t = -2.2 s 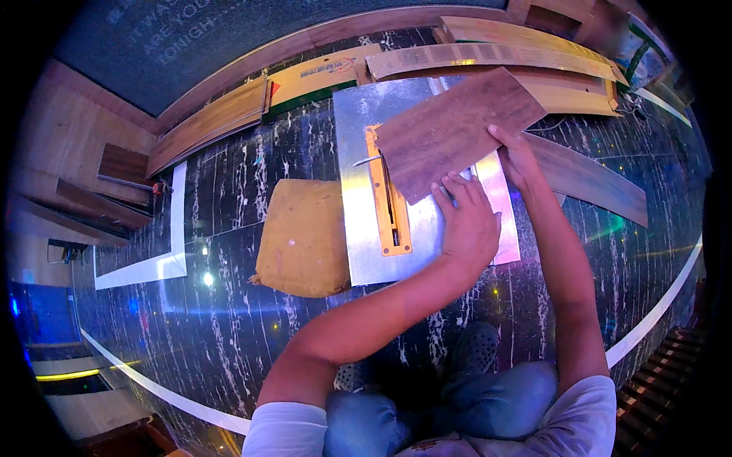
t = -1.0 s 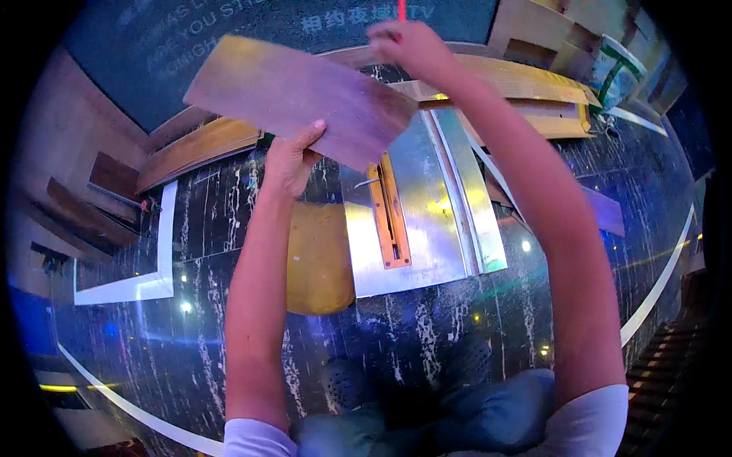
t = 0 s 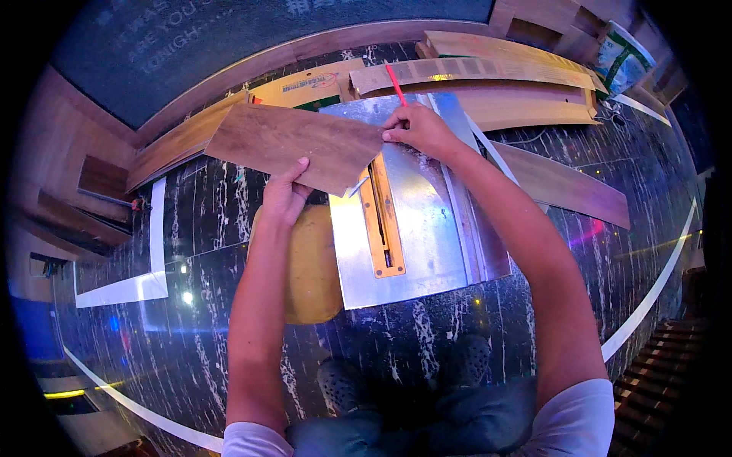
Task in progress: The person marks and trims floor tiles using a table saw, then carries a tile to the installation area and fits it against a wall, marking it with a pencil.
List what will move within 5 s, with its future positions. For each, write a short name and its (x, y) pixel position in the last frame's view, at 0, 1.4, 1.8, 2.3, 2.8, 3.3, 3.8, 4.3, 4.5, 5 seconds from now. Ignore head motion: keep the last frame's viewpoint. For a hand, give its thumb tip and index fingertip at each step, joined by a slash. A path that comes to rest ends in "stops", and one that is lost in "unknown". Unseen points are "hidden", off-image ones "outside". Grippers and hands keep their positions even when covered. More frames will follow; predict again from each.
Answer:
short brown wood-grain floor tile: (297, 145) (303, 144) (297, 135) (229, 134) (209, 171) (188, 165) (86, 205) outside outside hidden
red pencil: (397, 87) (402, 81) (400, 71) (433, 77) (458, 68) (475, 79) hidden hidden hidden hidden
left hand: (305, 160)/(300, 148) (315, 159)/(305, 146) (316, 147)/(308, 136) (249, 151)/(239, 143) (233, 180)/(225, 170) (216, 194)/(205, 173) (117, 274)/(123, 281) outside outside unknown
right hand: (388, 137)/(390, 130) (396, 132)/(396, 126) (392, 116)/(392, 111) (397, 86)/(407, 90) (434, 86)/(427, 82) (451, 95)/(445, 98) (486, 123)/(488, 126) (131, 196)/(160, 194) (53, 245)/(60, 243) (60, 322)/(59, 324)

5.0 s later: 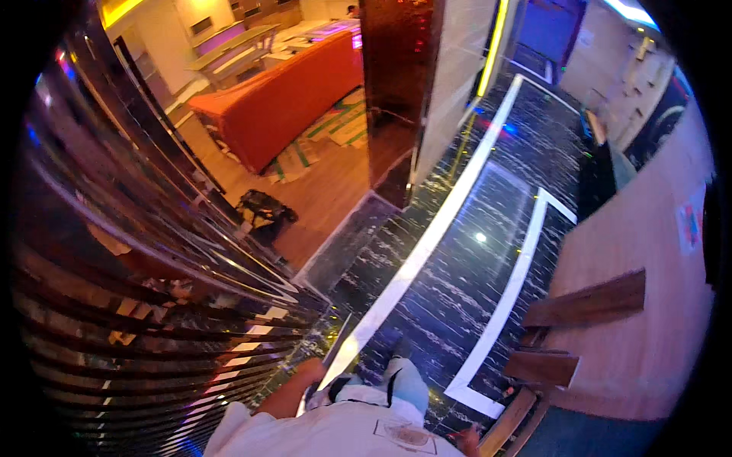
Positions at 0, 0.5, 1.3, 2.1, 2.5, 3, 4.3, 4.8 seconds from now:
short brown wood-grain floor tile: (334, 348) (329, 248) (264, 115) (211, 133) (193, 127) (175, 135) (161, 107) (159, 100)
left hand: (324, 371)/(317, 370) (332, 267)/(328, 269) (270, 121)/(268, 127) (217, 131)/(215, 136) (198, 125)/(197, 128) (177, 132)/(176, 134) (155, 113)/(155, 116) (152, 104)/(152, 106)
right hand: (469, 403)/(462, 414) (483, 250)/(487, 257) (363, 149)/(368, 154) (252, 112)/(252, 104) (261, 116)/(259, 109) (248, 116)/(251, 115) (198, 106)/(202, 107) (166, 94)/(168, 95)

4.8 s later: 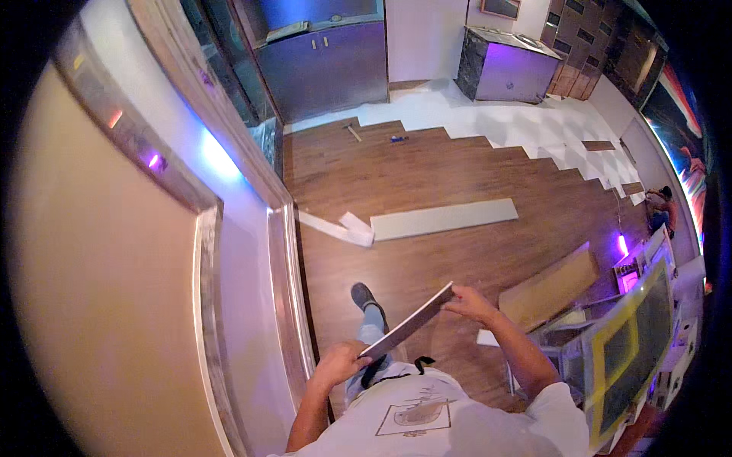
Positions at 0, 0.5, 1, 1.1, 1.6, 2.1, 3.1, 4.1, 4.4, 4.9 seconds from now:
short brown wood-grain floor tile: (407, 326) (354, 208) (315, 135) (311, 124) (307, 107) (313, 134) (309, 133) stops
left hand: (372, 361)/(368, 352) (330, 198)/(329, 194) (299, 129)/(295, 129) (298, 116)/(294, 118) (297, 103)/(294, 103) (303, 133)/(300, 129) (302, 140)/(304, 127) (301, 137)/(303, 124) (301, 136)/(302, 123) (304, 130)/(300, 124)
right hand: (444, 310)/(444, 297) (406, 208)/(407, 211) (352, 126)/(358, 133) (347, 112)/(351, 120) (337, 96)/(340, 101) (331, 127)/(337, 131) (325, 129)/(326, 130) stops

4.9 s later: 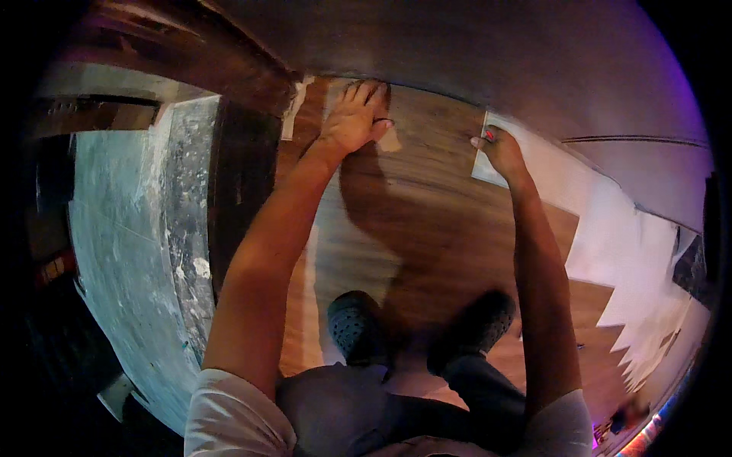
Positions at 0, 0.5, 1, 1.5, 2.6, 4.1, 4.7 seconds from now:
short brown wood-grain floor tile: (398, 126) (391, 125) stops
red pencil: (491, 136) (484, 132) (480, 130) (492, 119) (484, 122) (495, 159) (471, 135)
left hand: (392, 123)/(386, 85) (382, 118)/(373, 87) (381, 117)/(372, 88) (349, 119)/(329, 91) (351, 121)/(331, 93) (339, 136)/(326, 111) (340, 142)/(329, 118)
right hand: (474, 140)/(485, 141) (466, 138)/(480, 138) (466, 138)/(481, 135) (469, 116)/(481, 117) (465, 121)/(481, 117) (477, 112)/(481, 103) (464, 121)/(467, 113)

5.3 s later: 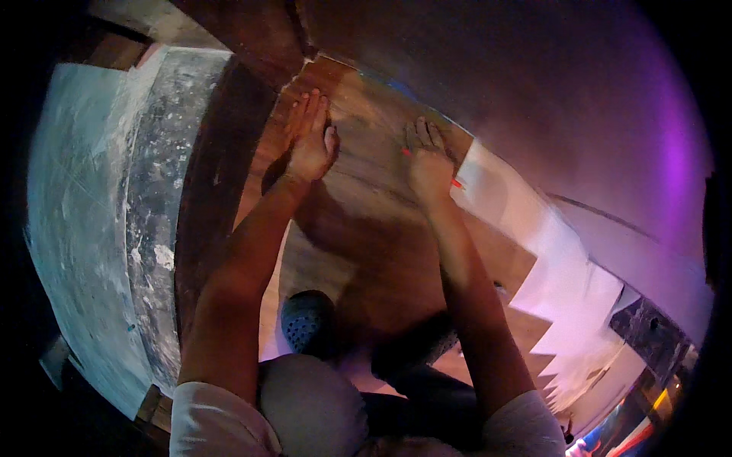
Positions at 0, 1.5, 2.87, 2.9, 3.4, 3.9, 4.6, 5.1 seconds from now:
short brown wood-grain floor tile: (377, 128) (384, 127) (381, 130) (382, 130) (377, 127) (379, 130) (419, 154) (427, 156)
red pencil: (435, 169) (405, 244) (415, 248) (416, 247) (472, 168) (477, 181) (510, 214) (508, 216)
left hand: (328, 128)/(321, 97) (330, 133)/(320, 98) (344, 112)/(327, 77) (345, 111)/(329, 77) (338, 114)/(326, 84) (332, 113)/(327, 86) (329, 125)/(307, 98) (338, 104)/(322, 79)
right hand: (407, 151)/(409, 125) (385, 225)/(392, 201) (386, 232)/(396, 205) (388, 231)/(397, 205) (453, 163)/(461, 155) (470, 142)/(473, 148) (515, 179)/(512, 180) (514, 178)/(510, 180)

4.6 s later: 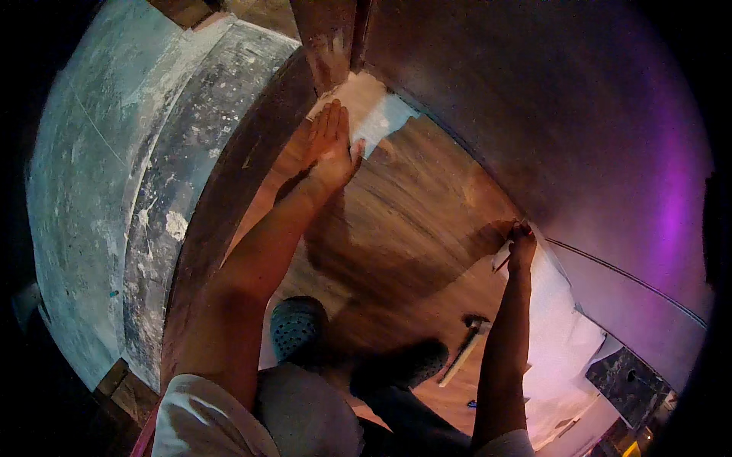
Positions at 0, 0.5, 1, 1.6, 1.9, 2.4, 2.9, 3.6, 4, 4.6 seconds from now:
left hand: (360, 139)/(345, 108) (372, 122)/(362, 93) (349, 124)/(347, 109) (381, 122)/(361, 92) (389, 119)/(370, 87) (392, 118)/(369, 85) (386, 121)/(361, 87) (387, 119)/(362, 85) (386, 117)/(370, 84) (386, 114)/(376, 85)

